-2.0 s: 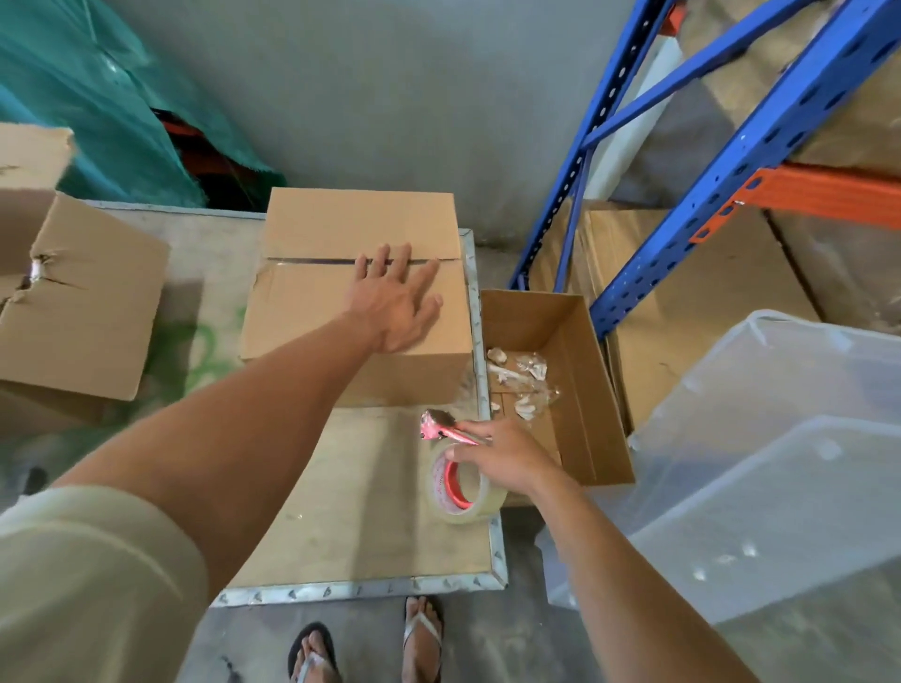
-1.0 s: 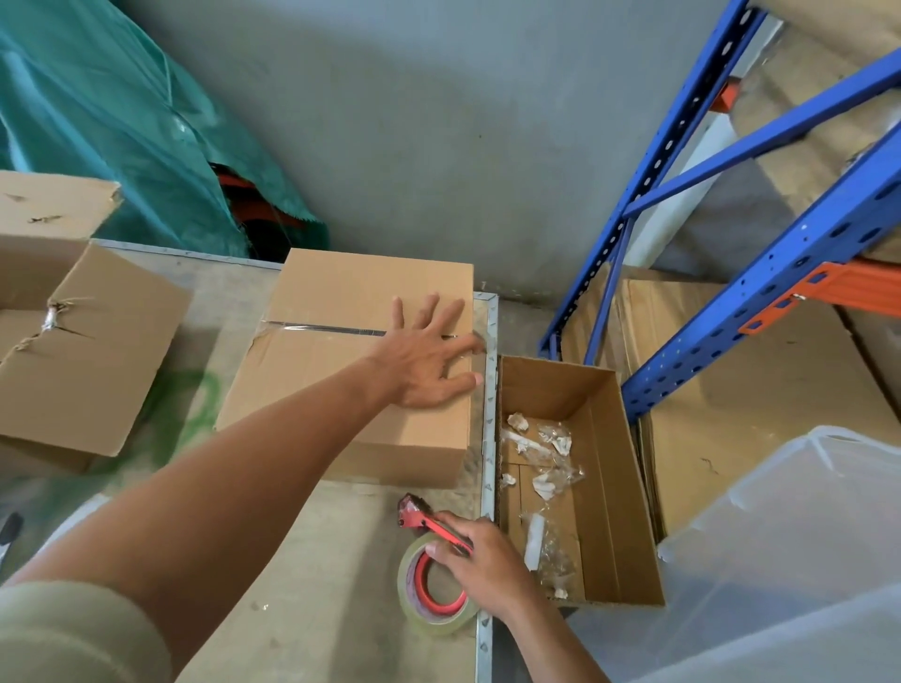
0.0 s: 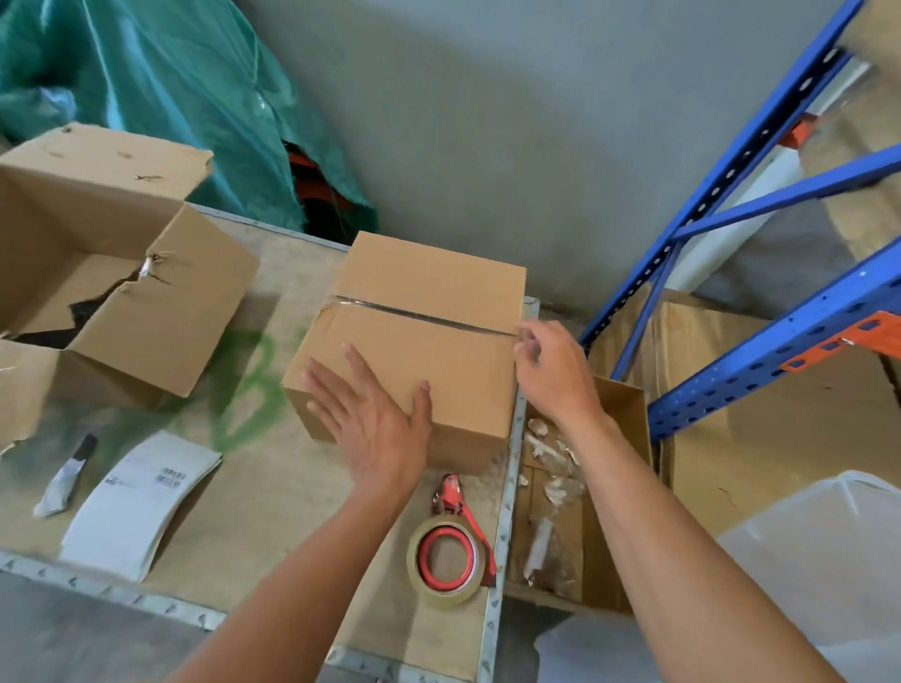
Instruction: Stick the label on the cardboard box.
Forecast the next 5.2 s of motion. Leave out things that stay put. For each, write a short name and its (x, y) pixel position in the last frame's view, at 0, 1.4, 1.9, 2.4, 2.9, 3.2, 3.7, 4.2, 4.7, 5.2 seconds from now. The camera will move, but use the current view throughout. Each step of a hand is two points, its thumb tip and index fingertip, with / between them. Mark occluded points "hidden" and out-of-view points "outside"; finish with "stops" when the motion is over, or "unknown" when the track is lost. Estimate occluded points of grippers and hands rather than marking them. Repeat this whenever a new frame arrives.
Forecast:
closed cardboard box: (417, 345) (388, 336) (395, 336) (387, 355) stops
white barcode label: (141, 503) (141, 503) (141, 503) (141, 503) (131, 500) (136, 495) (112, 464) (186, 315) (316, 139) (366, 148)
left hand: (421, 383)/(345, 350) (320, 312)/(293, 290) (322, 323)/(295, 291) (140, 443)/(161, 432) (116, 499)/(101, 482) (86, 502)/(92, 486) (94, 454)/(86, 455) (189, 274)/(207, 288) (334, 154)/(338, 175) (358, 192)/(371, 177)
right hand: (521, 341)/(515, 320) (436, 381)/(500, 345) (435, 384)/(500, 355) (250, 413)/(272, 376) (153, 508)/(191, 485) (171, 502)/(173, 506) (167, 460)/(152, 456) (267, 312)/(262, 298) (365, 174)/(366, 188) (359, 186)/(345, 192)

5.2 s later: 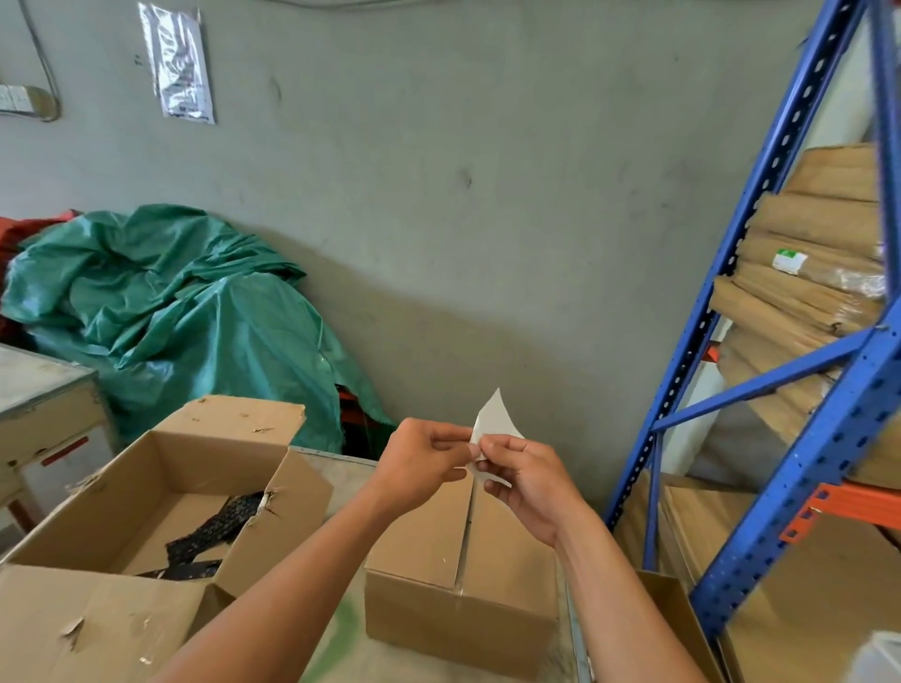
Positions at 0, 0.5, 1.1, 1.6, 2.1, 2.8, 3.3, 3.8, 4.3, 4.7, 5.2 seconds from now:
white barcode label: (494, 430) (514, 433) (479, 458) (456, 473) (459, 470) (417, 514) (437, 537) (435, 486) (426, 503) (427, 493) (422, 508)
white label backing paper: hidden hidden (505, 497) (486, 517) (483, 463) outside outside stops
left hand: (479, 447)/(480, 436) (478, 457)/(490, 461) (449, 467)/(459, 429) (426, 470)/(443, 466) (426, 430)/(429, 430) (400, 466)/(415, 460) (438, 488)/(459, 446) (422, 475)/(416, 467) (405, 490)/(400, 494) (407, 480)/(400, 480) (405, 495)/(385, 476)
right hand: (478, 443)/(470, 448) (488, 459)/(478, 461) (509, 459)/(512, 468) (485, 476)/(484, 477) (499, 488)/(497, 491) outside (488, 535)/(487, 535) (460, 474)/(456, 474) (442, 497)/(454, 492) (452, 486)/(457, 489) (447, 494)/(454, 496)

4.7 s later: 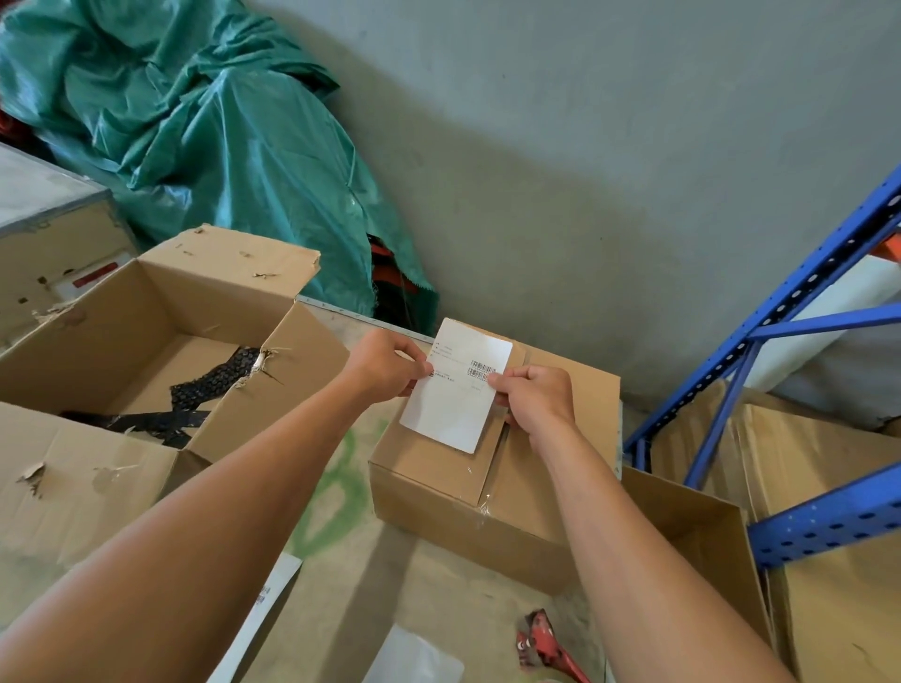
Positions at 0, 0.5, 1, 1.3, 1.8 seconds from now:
white barcode label: (456, 384) (449, 400) stops
left hand: (432, 364)/(424, 362) (428, 381)/(405, 354) (431, 385)/(411, 369) (432, 386)/(411, 365) (433, 388)/(409, 361)
right hand: (491, 380)/(497, 384) (483, 388)/(492, 391) (483, 393)/(491, 395) (482, 394)/(493, 397) (484, 399)/(494, 403)

